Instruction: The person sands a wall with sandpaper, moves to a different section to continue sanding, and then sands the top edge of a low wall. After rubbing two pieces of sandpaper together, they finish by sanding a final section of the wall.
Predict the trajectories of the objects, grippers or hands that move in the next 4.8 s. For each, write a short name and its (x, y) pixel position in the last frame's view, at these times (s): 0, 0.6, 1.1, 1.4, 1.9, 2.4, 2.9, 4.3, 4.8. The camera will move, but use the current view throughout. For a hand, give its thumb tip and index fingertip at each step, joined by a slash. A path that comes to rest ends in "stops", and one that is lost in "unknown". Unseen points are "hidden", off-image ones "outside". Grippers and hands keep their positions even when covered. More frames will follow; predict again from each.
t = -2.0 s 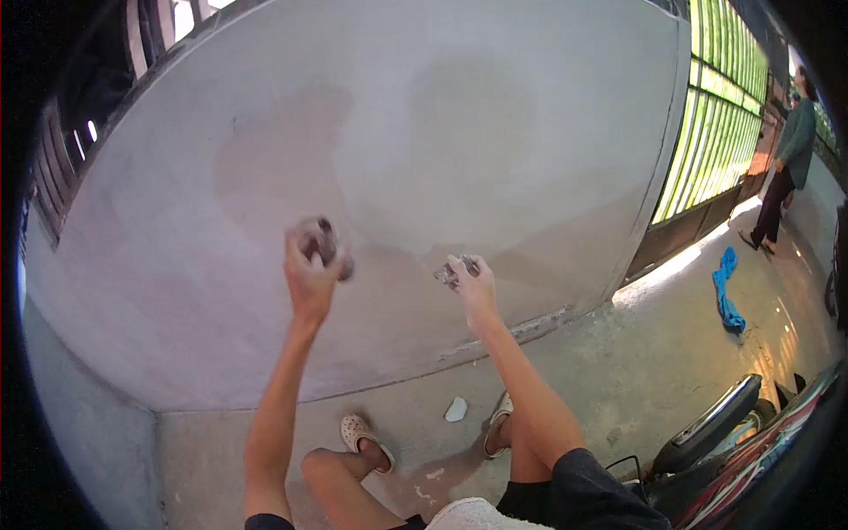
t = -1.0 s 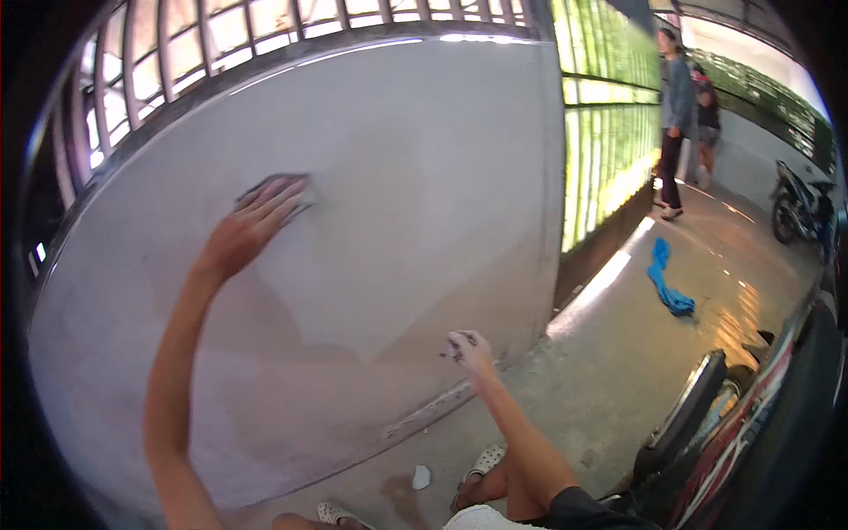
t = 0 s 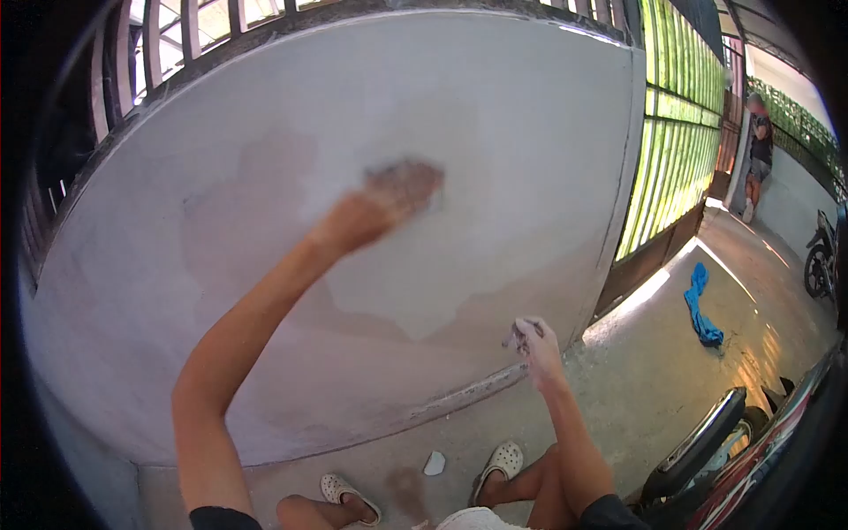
gray sandpaper sheet: (404, 184) (391, 103) (446, 148) (430, 93) (492, 78) (486, 89) (392, 102) (383, 147) (434, 123)
folded purplish sandpaper piece: (518, 337) (531, 340) (539, 338) (548, 340) (550, 338) (558, 335) (543, 338) stops
left hand: (397, 203)/(428, 183) (408, 142)/(427, 101) (446, 188)/(472, 163) (435, 134)/(463, 101) (496, 117)/(519, 91) (491, 131)/(514, 106) (403, 149)/(426, 111) (389, 190)/(421, 155) (439, 178)/(468, 149)
right hand: (521, 321)/(518, 323) (531, 325)/(528, 327) (541, 323)/(538, 326) (550, 324)/(546, 328) (552, 323)/(548, 327) (562, 321)/(558, 324) (545, 324)/(542, 326) stops

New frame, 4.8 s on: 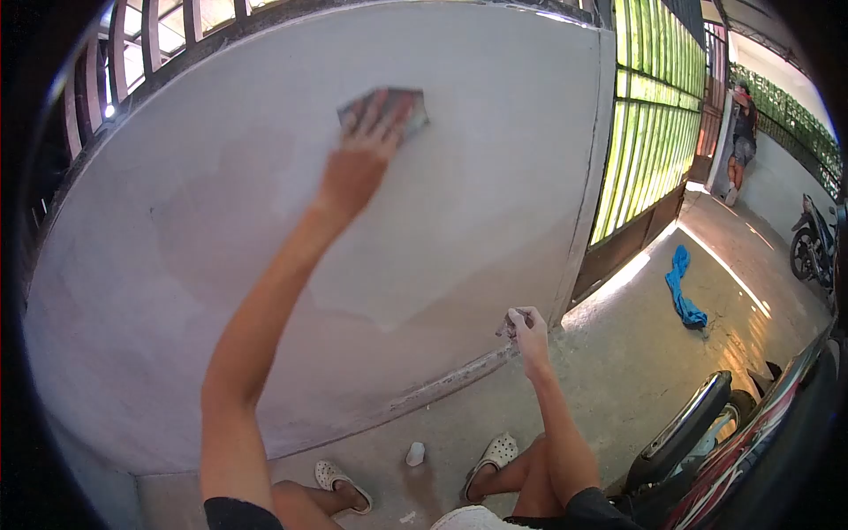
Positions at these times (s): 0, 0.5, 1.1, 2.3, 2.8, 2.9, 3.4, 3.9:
gray sandpaper sheet: (384, 115) (405, 125) (390, 266) (116, 191) (190, 96) (268, 85) (344, 113) (364, 330)
folded purplish sandpaper piece: (511, 325) (512, 325) (518, 327) (485, 333) (480, 331) (481, 331) (499, 333) (505, 337)
left hand: (391, 170)/(419, 138) (406, 163)/(428, 130) (378, 287)/(396, 263) (153, 214)/(147, 179) (231, 117)/(225, 81) (278, 103)/(274, 65) (354, 142)/(366, 105) (360, 352)/(379, 330)
right hand: (512, 311)/(509, 315) (514, 311)/(512, 315) (518, 312)/(516, 315) (484, 318)/(484, 321) (479, 318)/(479, 320) (481, 317)/(481, 319) (498, 320)/(498, 324) (503, 323)/(501, 327)

